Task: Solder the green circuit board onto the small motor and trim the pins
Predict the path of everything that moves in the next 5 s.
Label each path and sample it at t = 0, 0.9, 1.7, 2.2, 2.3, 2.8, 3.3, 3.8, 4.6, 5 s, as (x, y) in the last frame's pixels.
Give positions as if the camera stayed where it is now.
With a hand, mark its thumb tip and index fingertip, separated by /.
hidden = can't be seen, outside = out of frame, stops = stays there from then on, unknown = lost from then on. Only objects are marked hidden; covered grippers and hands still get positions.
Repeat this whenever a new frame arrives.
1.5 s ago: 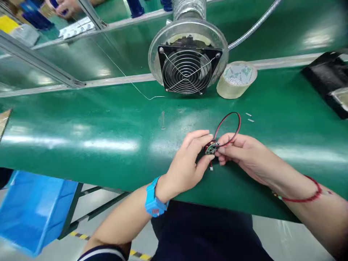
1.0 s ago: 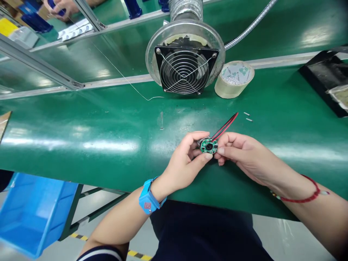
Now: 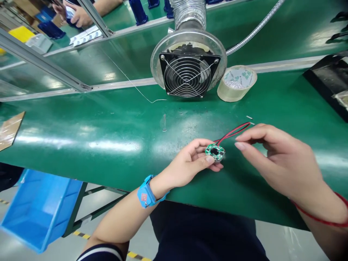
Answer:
small motor with green circuit board and red-black leads: (215, 152) (218, 158) (219, 160) (218, 160) (219, 160) (219, 163) (218, 162) (218, 163) (214, 154) (214, 154)
left hand: (218, 158)/(217, 146) (222, 164)/(225, 150) (225, 173)/(224, 152) (225, 173)/(225, 151) (225, 172)/(225, 147) (223, 176)/(220, 157) (223, 175)/(220, 156) (223, 175)/(220, 157) (219, 168)/(215, 146) (220, 168)/(216, 145)
right hand: (236, 144)/(237, 143) (222, 153)/(221, 154) (225, 150)/(225, 159) (225, 151)/(226, 158) (225, 151)/(226, 158) (226, 155)/(226, 162) (224, 153)/(226, 160) (223, 153)/(227, 160) (246, 148)/(244, 140) (239, 152)/(238, 143)

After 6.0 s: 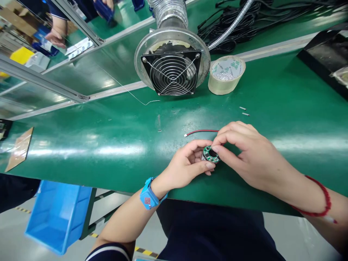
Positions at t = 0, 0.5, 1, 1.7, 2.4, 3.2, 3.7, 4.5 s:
small motor with green circuit board and red-black leads: (211, 154) (211, 154) (212, 156) (213, 155) (213, 156) (213, 156) (208, 150) (200, 148)
left hand: (217, 167)/(214, 147) (217, 167)/(215, 148) (218, 169)/(215, 148) (216, 168)/(216, 148) (217, 170)/(218, 149) (218, 171)/(218, 149) (213, 167)/(215, 138) (213, 164)/(198, 144)
right hand: (216, 144)/(216, 152) (216, 146)/(216, 152) (217, 147)/(218, 152) (217, 147)/(219, 152) (218, 147)/(220, 154) (218, 148)/(219, 154) (231, 147)/(226, 136) (223, 153)/(216, 146)

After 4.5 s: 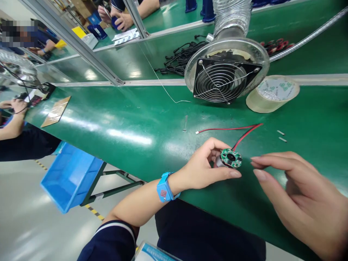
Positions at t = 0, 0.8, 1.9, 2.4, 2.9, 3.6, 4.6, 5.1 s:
small motor with green circuit board and red-black leads: (231, 159) (226, 161) (237, 164) (237, 166) (237, 167) (237, 169) (237, 169) (235, 161)
left hand: (243, 180)/(230, 154) (225, 164)/(228, 155) (240, 180)/(246, 159) (239, 181)/(248, 159) (239, 183)/(248, 162) (239, 184)/(248, 162) (238, 182)/(247, 161) (237, 178)/(240, 156)
right hand: (255, 172)/(252, 163) (221, 165)/(223, 164) (254, 156)/(250, 150) (242, 159)/(241, 161) (239, 160)/(242, 164) (242, 161)/(245, 168) (242, 161)/(244, 167) (260, 153)/(253, 145)

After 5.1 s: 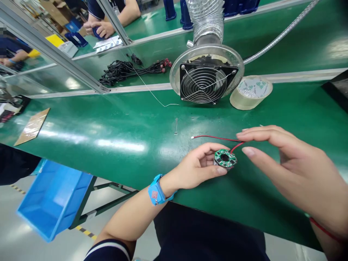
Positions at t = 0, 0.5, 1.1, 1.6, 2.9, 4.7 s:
small motor with green circuit board and red-black leads: (225, 159) (218, 154) (218, 156) stops
thin silver solder wire: (151, 92) (151, 92) (151, 92) (151, 92) (151, 92) (156, 117)
left hand: (229, 174)/(229, 153) (229, 171)/(217, 147) (229, 175)/(215, 149) (229, 174)/(216, 149) (203, 157)/(205, 147) (198, 155)/(201, 159)
right hand: (246, 148)/(239, 141) (228, 159)/(229, 149) (221, 166)/(224, 154) (222, 169)/(224, 157) (217, 160)/(219, 153) (267, 193)/(273, 189)

